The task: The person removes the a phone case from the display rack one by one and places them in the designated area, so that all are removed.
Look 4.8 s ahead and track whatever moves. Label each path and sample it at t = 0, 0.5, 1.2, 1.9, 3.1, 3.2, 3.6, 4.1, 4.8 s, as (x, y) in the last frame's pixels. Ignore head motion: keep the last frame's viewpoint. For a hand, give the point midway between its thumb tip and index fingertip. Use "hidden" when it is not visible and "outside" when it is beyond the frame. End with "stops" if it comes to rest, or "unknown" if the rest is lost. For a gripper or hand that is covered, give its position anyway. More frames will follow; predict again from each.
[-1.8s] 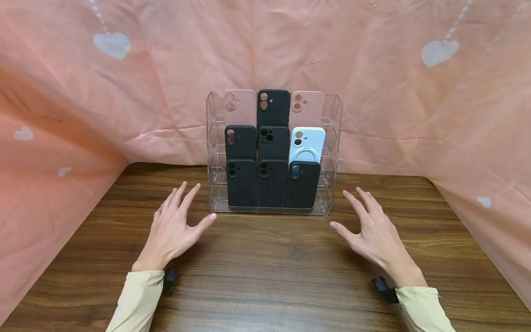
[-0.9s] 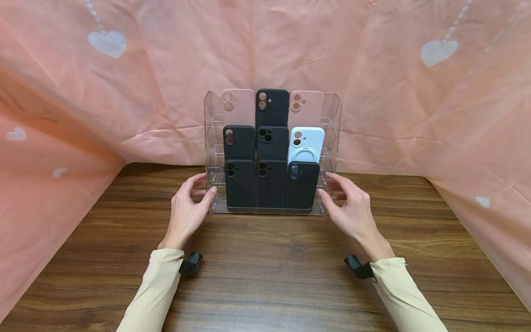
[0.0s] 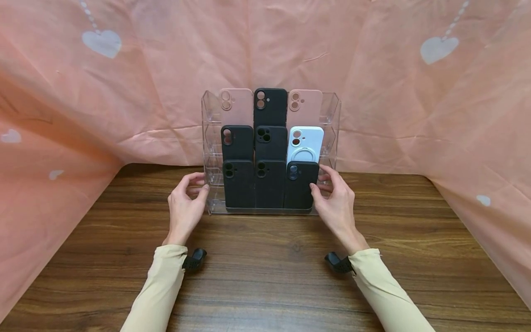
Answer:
black phone case: (301, 185) (301, 187) (301, 185) (303, 187) (271, 219) (269, 221) (260, 226) (249, 229) (239, 233)
right hand: (320, 175) (320, 180) (322, 180) (325, 184) (293, 209) (290, 210) (280, 213) (269, 217) (260, 218)

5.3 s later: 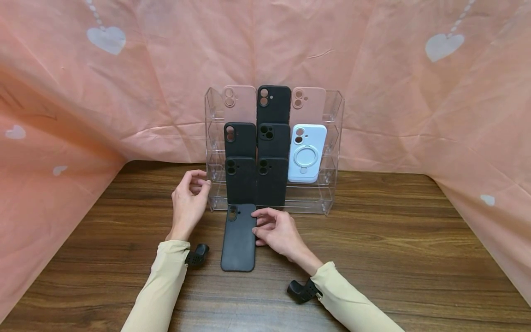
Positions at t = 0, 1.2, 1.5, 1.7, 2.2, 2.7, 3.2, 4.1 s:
right hand: (257, 223) (254, 228) (256, 227) (260, 224) (276, 208) (290, 192) (291, 185) (290, 183)

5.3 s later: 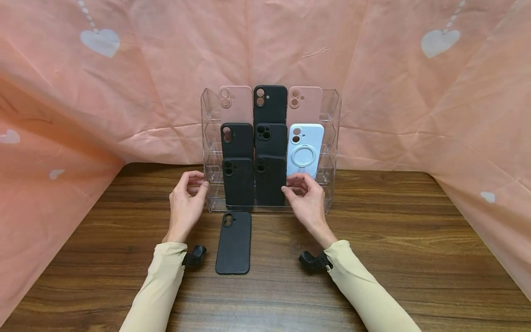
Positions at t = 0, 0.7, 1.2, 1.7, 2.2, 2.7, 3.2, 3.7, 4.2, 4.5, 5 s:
black phone case: (270, 181) (273, 178) (274, 185) (277, 201) (276, 215) (273, 225) (271, 234) (267, 240) stops
right hand: (290, 183) (293, 181) (295, 185) (298, 196) (297, 208) (293, 215) (289, 222) (283, 231) (281, 234) stops

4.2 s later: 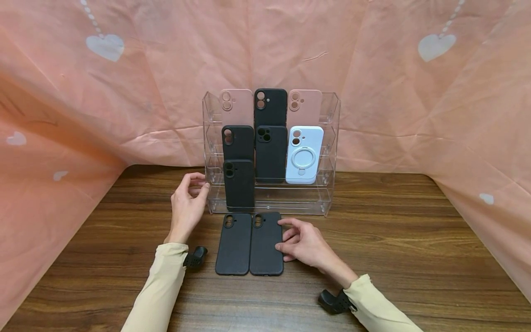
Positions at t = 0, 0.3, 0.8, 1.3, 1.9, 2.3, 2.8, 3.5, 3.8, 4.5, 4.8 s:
right hand: (281, 235) (280, 238) (280, 239) (281, 230) (280, 208) (276, 198) (269, 191) (261, 186) stops

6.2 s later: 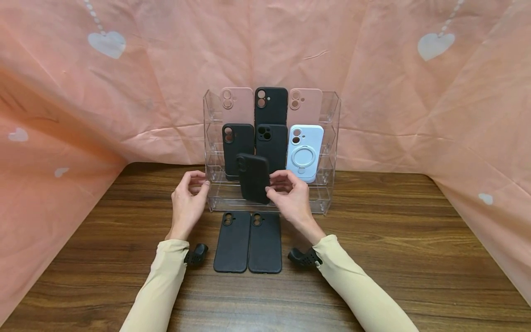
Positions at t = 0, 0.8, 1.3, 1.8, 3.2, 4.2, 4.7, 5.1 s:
black phone case: (254, 179) (269, 183) (281, 189) (290, 197) (302, 233) (298, 242) stops
right hand: (273, 183) (290, 187) (302, 194) (311, 198) (322, 226) (313, 235) stops

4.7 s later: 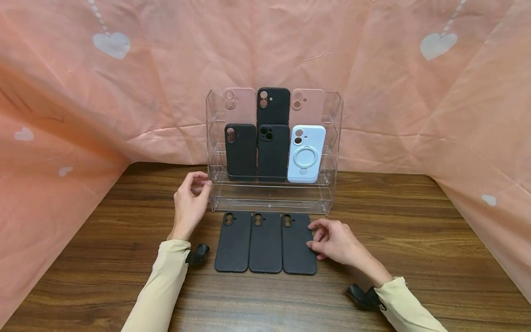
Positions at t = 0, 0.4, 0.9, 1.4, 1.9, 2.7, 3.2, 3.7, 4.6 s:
right hand: (312, 237) (313, 234) (319, 213) (330, 183) (331, 162) (328, 149) (328, 144) (327, 149) (326, 150)

